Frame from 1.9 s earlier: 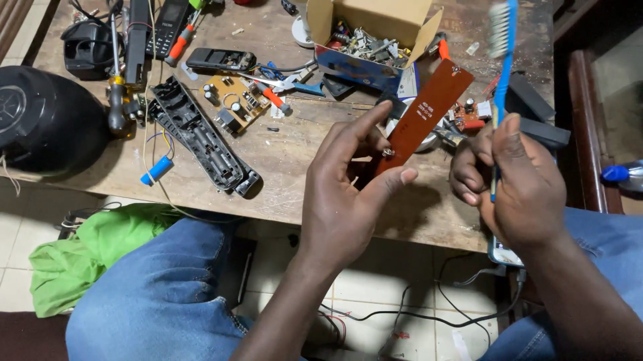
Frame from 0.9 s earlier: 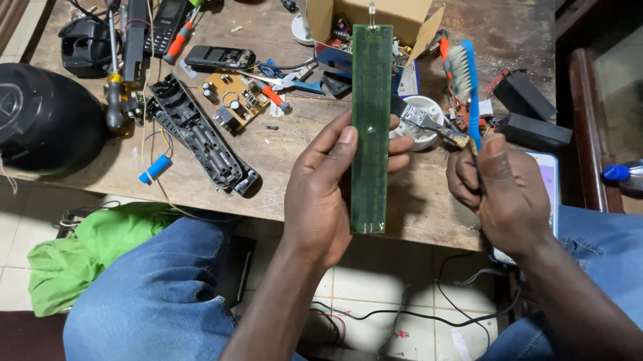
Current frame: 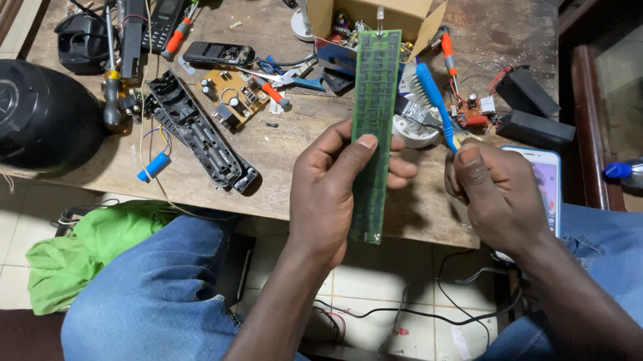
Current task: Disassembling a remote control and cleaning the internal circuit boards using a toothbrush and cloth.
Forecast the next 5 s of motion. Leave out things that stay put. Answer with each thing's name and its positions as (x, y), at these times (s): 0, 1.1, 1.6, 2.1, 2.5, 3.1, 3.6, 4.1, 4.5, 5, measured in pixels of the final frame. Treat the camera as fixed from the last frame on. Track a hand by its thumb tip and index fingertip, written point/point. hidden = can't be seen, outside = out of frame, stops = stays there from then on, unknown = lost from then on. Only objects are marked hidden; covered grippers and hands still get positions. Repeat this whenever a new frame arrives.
long green and brown circuit board: (374, 134) (366, 150) (335, 152) (375, 167) (352, 158) (335, 152) (330, 152) (334, 153) (340, 152) (392, 118)
blue toothbrush: (455, 143) (444, 142) (396, 214) (468, 122) (411, 189) (584, 48) (521, 2) outside (574, 9) (574, 9)
left hand: (373, 135)/(384, 134) (345, 128)/(378, 134) (312, 116)/(348, 126) (355, 124)/(394, 149) (324, 116)/(383, 142) (319, 113)/(357, 103) (314, 113)/(349, 107) (318, 115)/(354, 109) (321, 119)/(355, 107) (61, 155)/(101, 68)
right hand: (464, 150)/(464, 196) (430, 160)/(420, 146) (397, 221)/(386, 224) (452, 141)/(439, 135) (414, 197)/(400, 188) (570, 74)/(561, 56) (528, 41)/(531, 22) (502, 61)/(503, 50) outside/(563, 37) (389, 184)/(386, 183)

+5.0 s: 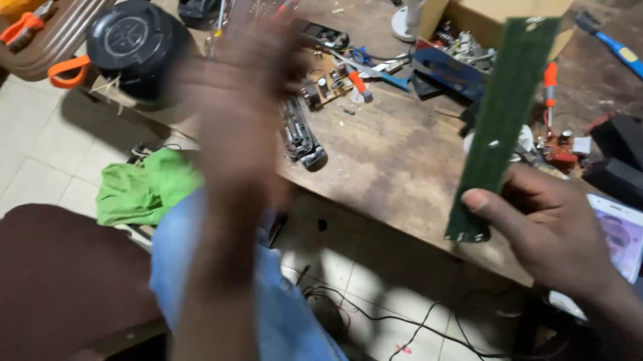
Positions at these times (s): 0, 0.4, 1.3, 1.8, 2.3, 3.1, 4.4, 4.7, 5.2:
long green and brown circuit board: (496, 135) (526, 135) (593, 110) (376, 178) (325, 220) (442, 164) (503, 122) (448, 147) (349, 197)
green cloth: (147, 187) (174, 188) (173, 137) (309, 161) (294, 166) (346, 200) (370, 208) (371, 205) (408, 267)
left hand: (226, 93)/(274, 30) (163, 170)/(158, 176) (60, 159)/(70, 150) (335, 203)/(328, 182) (303, 180)/(286, 164) (319, 186)/(299, 160) (374, 223)/(384, 182) (450, 250)/(464, 202) (314, 185)/(356, 170)
right hand: (472, 199)/(467, 197) (498, 190)/(488, 176) (583, 169)/(541, 154) (421, 278)/(399, 191) (362, 297)/(357, 226) (483, 222)/(432, 219) (528, 190)/(454, 152) (453, 215)/(432, 206) (432, 269)/(424, 208)

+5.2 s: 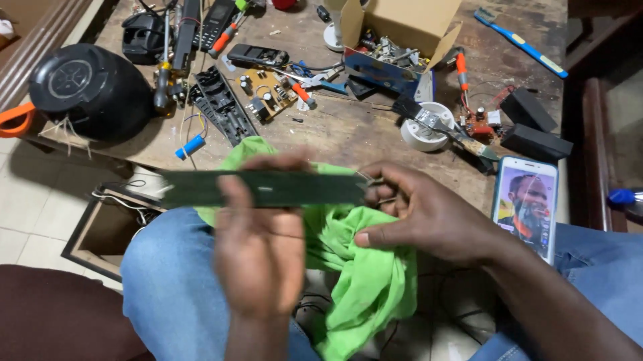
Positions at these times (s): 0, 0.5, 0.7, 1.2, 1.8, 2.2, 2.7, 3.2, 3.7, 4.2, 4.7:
long green and brown circuit board: (265, 189) (262, 199) (245, 199) (243, 203) (233, 201) (259, 207) (284, 216) (297, 224) (283, 225) (310, 228) (354, 234)
green cloth: (342, 246) (323, 226) (314, 210) (326, 232) (359, 246) (373, 227) (360, 227) (375, 236) (372, 245) (375, 266) (387, 263)
left hand: (230, 183)/(267, 164) (219, 194)/(276, 153) (209, 192)/(262, 160) (203, 189)/(255, 166) (221, 191)/(228, 184) (218, 184)/(257, 151) (250, 182)/(292, 177) (263, 185)/(304, 194) (243, 186)/(284, 192) (279, 187)/(330, 191) (336, 200)/(360, 163)
right hand: (358, 242)/(348, 192) (315, 239)/(310, 211) (311, 283)/(286, 261) (324, 262)/(307, 261) (363, 212)/(362, 201) (391, 208)/(401, 162) (313, 285)/(299, 261) (322, 280)/(311, 257) (320, 350)/(310, 300) (379, 231)/(353, 227) (381, 205)/(356, 193)

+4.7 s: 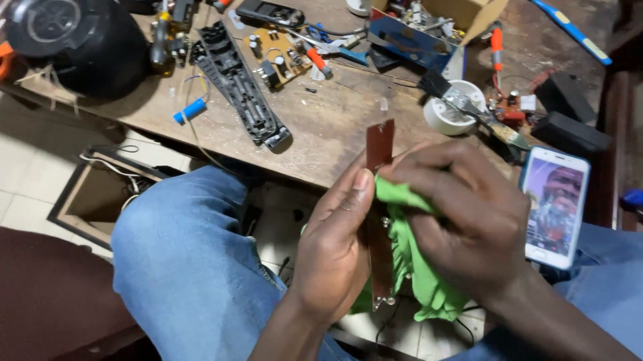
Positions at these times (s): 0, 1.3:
long green and brown circuit board: (381, 216) (404, 198)
green cloth: (417, 251) (445, 243)
left hand: (367, 177)/(393, 138) (415, 194)/(400, 138)
right hand: (414, 186)/(388, 171) (448, 162)/(455, 141)

